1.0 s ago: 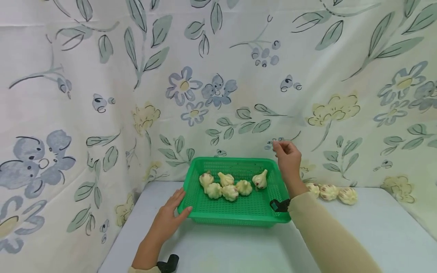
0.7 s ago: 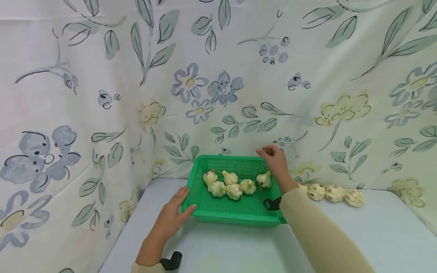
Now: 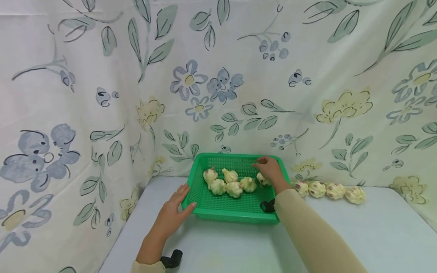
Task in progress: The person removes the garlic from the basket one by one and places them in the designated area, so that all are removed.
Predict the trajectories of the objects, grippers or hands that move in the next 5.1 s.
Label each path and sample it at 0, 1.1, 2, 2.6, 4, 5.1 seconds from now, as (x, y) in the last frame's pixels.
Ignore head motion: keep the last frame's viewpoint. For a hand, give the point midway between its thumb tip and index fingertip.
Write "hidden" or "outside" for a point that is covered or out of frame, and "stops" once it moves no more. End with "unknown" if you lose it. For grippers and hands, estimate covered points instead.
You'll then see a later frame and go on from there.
white garlic bulb: (262, 179) (254, 184) (250, 172) (250, 166) (322, 159) (311, 200)
right hand: (255, 163) (248, 186) (244, 171) (245, 165) (324, 158) (313, 197)

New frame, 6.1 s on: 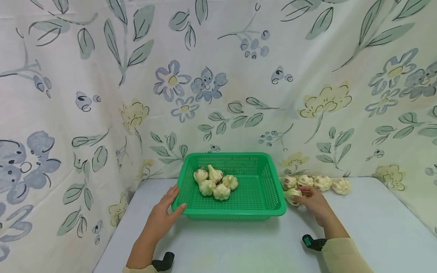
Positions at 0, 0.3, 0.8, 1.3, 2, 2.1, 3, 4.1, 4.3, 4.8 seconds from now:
right hand: (296, 194) (295, 193) (295, 194) (295, 194) (298, 191) (301, 189) (278, 150) (223, 170) (223, 175) (225, 180)

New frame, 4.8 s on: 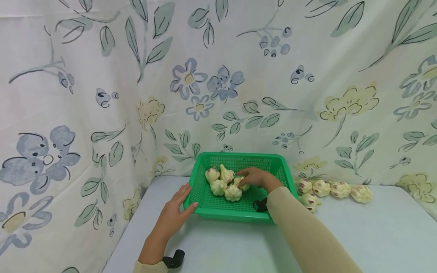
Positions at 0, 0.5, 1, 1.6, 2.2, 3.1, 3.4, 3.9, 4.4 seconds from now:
white garlic bulb: (241, 184) (242, 184) (242, 186) (245, 182) (246, 180) (246, 173) (247, 172) (248, 169) (248, 165)
right hand: (237, 181) (239, 180) (240, 179) (239, 173) (239, 172) (241, 172) (241, 171) (242, 166) (246, 163)

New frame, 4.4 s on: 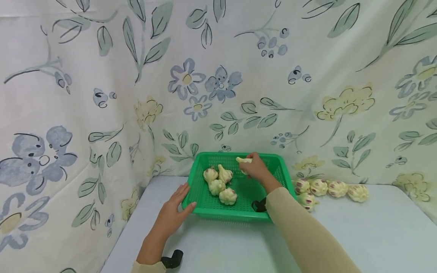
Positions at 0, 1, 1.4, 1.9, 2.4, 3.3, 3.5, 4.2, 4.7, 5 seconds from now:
white garlic bulb: (246, 165) (315, 164) (341, 181) (346, 191) (345, 200) (332, 205) (331, 205) (330, 206) (328, 204) (327, 204)
right hand: (244, 163) (315, 158) (344, 173) (349, 184) (348, 194) (334, 201) (332, 202) (336, 203) (332, 202) (332, 202)

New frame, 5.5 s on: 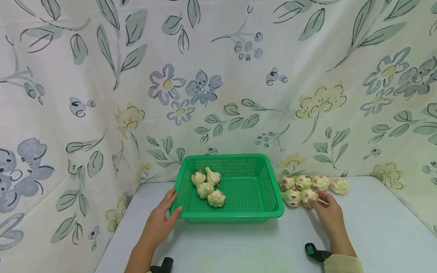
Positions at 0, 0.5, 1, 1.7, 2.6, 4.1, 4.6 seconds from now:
right hand: (314, 195) (314, 195) (314, 195) (314, 194) (315, 194) (241, 183) (212, 193)

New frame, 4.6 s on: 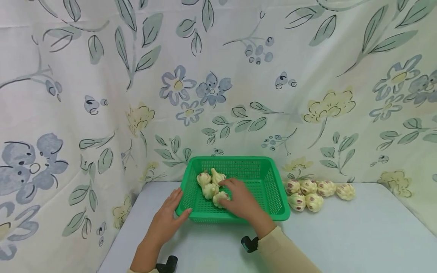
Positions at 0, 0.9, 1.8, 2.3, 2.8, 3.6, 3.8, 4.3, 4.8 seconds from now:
white garlic bulb: (221, 199) (219, 201) (224, 204) (223, 203) (223, 200) (222, 196) (221, 195) (222, 192) (221, 190)
right hand: (218, 193) (213, 206) (216, 213) (217, 209) (218, 205) (215, 196) (215, 193) (216, 191) (216, 188)

